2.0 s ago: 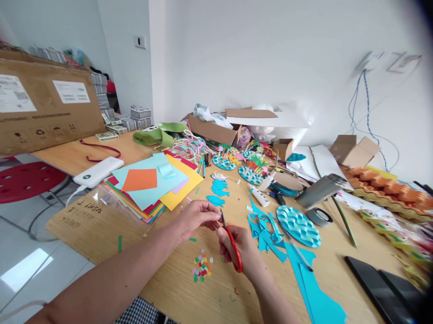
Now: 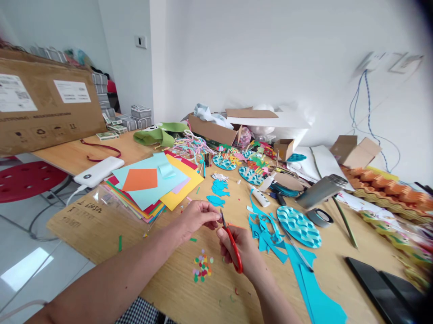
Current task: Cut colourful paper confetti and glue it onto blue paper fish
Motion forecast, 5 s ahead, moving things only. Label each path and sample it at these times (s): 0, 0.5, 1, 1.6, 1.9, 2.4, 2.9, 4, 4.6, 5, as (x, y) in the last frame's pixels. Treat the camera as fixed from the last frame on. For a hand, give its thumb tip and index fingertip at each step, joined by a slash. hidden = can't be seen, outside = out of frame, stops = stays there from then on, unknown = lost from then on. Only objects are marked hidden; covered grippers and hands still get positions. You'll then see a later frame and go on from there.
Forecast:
red-handled scissors: (231, 239) (231, 240) (231, 241) (231, 241) (231, 241) (231, 241) (240, 235) (248, 230) (253, 229) (253, 228)
small pale lilac paper piece: (221, 218) (220, 219) (220, 219) (220, 219) (220, 219) (219, 218) (211, 260) stops
left hand: (224, 217)/(220, 219) (223, 217)/(220, 218) (222, 219)/(221, 220) (221, 217)/(220, 218) (221, 217)/(220, 219) (221, 216)/(220, 218) (211, 253)/(212, 255) (188, 209)/(189, 214) (187, 221)/(189, 228) (188, 216)/(190, 223)
right hand: (213, 229)/(223, 246) (212, 230)/(222, 246) (212, 230)/(222, 246) (211, 231)/(223, 247) (211, 232)/(223, 247) (211, 231)/(224, 247) (224, 220)/(229, 242) (234, 214)/(237, 237) (240, 212)/(241, 231) (240, 213)/(241, 233)

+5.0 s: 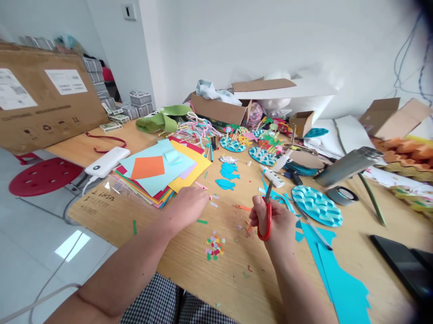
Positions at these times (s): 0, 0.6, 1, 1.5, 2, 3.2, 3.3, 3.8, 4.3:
red-handled scissors: (267, 210) (267, 211) (265, 210) (263, 210) (264, 211) (259, 214) stops
left hand: (197, 200)/(200, 207) (202, 205)/(202, 210) (204, 203)/(202, 208) (197, 199)/(199, 203) (198, 200)/(200, 207) (230, 208)/(224, 207) (231, 209)/(226, 208) (235, 218)/(230, 211) (235, 211)/(230, 210)
right hand: (252, 195)/(254, 215) (251, 196)/(253, 215) (249, 195)/(252, 215) (248, 196)/(250, 215) (248, 196)/(251, 215) (235, 207)/(238, 209) stops

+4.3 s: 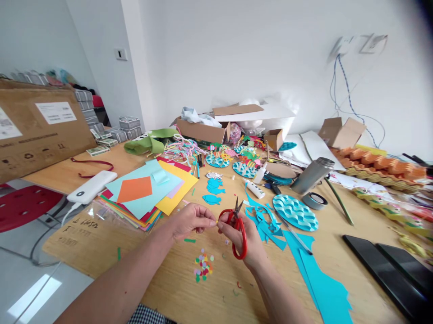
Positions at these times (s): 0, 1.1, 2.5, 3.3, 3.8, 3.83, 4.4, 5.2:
red-handled scissors: (238, 226) (237, 226) (234, 226) (224, 235) stops
small yellow paper piece: (217, 223) (217, 222) (213, 214) (216, 211) stops
left hand: (217, 224)/(215, 224) (220, 221)/(212, 225) (216, 213)/(212, 217) stops
right hand: (215, 222)/(221, 223) (216, 221)/(222, 222) (226, 213)/(221, 229) (206, 227)/(217, 238) stops

